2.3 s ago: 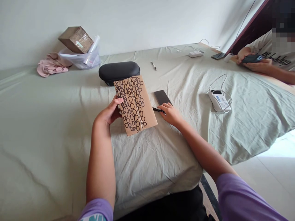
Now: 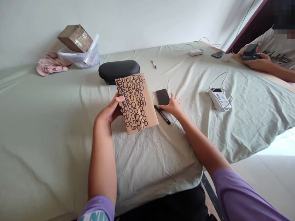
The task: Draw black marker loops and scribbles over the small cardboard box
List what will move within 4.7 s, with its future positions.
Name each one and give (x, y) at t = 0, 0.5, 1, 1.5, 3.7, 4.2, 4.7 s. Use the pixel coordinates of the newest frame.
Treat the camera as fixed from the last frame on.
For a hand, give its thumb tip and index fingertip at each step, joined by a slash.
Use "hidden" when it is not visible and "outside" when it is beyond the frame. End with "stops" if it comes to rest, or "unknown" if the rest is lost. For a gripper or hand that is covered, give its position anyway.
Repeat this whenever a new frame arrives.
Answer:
small cardboard box with black scribbles: (136, 103) (137, 103) (137, 102) (138, 118) (137, 93) (139, 99) (133, 92)
black smartphone: (164, 98) (176, 94) (170, 93) (132, 88) hidden hidden (155, 102)
left hand: (126, 97)/(128, 93) (125, 96)/(128, 93) (125, 96)/(128, 94) (126, 96)/(128, 91) (114, 85)/(128, 90) (124, 96)/(126, 98) (128, 104)/(126, 93)
right hand: (160, 106)/(169, 97) (178, 92)/(171, 90) (178, 83)/(164, 89) (136, 72)/(127, 81) (147, 85)/(146, 92) unknown

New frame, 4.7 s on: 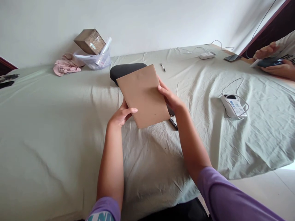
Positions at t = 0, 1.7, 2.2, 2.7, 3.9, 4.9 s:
left hand: (138, 108)/(136, 96) (138, 113)/(126, 79) (127, 102)/(131, 84) (134, 101)/(126, 82) (136, 109)/(125, 80) (134, 114)/(119, 79)
right hand: (154, 88)/(150, 77) (161, 89)/(151, 75) unknown

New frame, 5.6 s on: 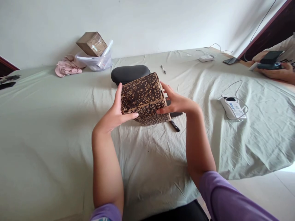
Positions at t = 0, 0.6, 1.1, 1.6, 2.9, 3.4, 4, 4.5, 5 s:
small cardboard box with black scribbles: (145, 99) (150, 108) (149, 109) stops
black marker: (174, 125) (174, 125) (174, 125) (174, 125) (171, 115) (172, 118) (195, 112) hidden (186, 90)
left hand: (139, 114)/(122, 82) (144, 105)/(124, 84) (141, 106)/(127, 84) (138, 107)/(130, 85) (139, 108)/(130, 85) (139, 108)/(130, 85) (139, 109)/(132, 87) (140, 107)/(133, 88) (140, 106)/(131, 87)
right hand: (156, 115)/(155, 80) (148, 112)/(157, 78) (165, 90)/(164, 85) (169, 104)/(169, 106) (168, 113)/(167, 115) (166, 119)/(167, 109) (188, 107)/(185, 106) (181, 75)/(178, 80) (163, 82)/(164, 90)

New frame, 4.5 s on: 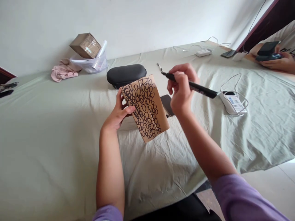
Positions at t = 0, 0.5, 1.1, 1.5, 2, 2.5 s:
left hand: (136, 107)/(128, 89) (135, 107)/(126, 88) (136, 107)/(124, 87) (135, 105)/(119, 85) stops
right hand: (175, 72)/(171, 77) (158, 81)/(159, 89) (163, 69)/(161, 75) (162, 78)/(159, 75) (165, 81)/(167, 74) (179, 121)/(175, 119)

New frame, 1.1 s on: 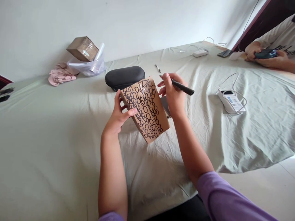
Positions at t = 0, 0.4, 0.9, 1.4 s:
black marker: (177, 85) (171, 79) (169, 88) (177, 120)
left hand: (136, 109)/(123, 90) (135, 108)/(118, 88) stops
right hand: (162, 71)/(160, 77) (161, 80)/(158, 77) (164, 83)/(165, 76) (179, 121)/(175, 120)

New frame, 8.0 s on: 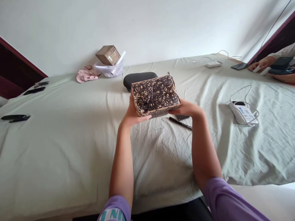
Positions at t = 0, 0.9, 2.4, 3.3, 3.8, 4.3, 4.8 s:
small cardboard box with black scribbles: hidden (152, 101) hidden (166, 107) (167, 107) (153, 107) (151, 106)
black marker: (181, 123) (183, 127) (199, 85) (186, 93) (202, 88) (194, 105) (182, 113)

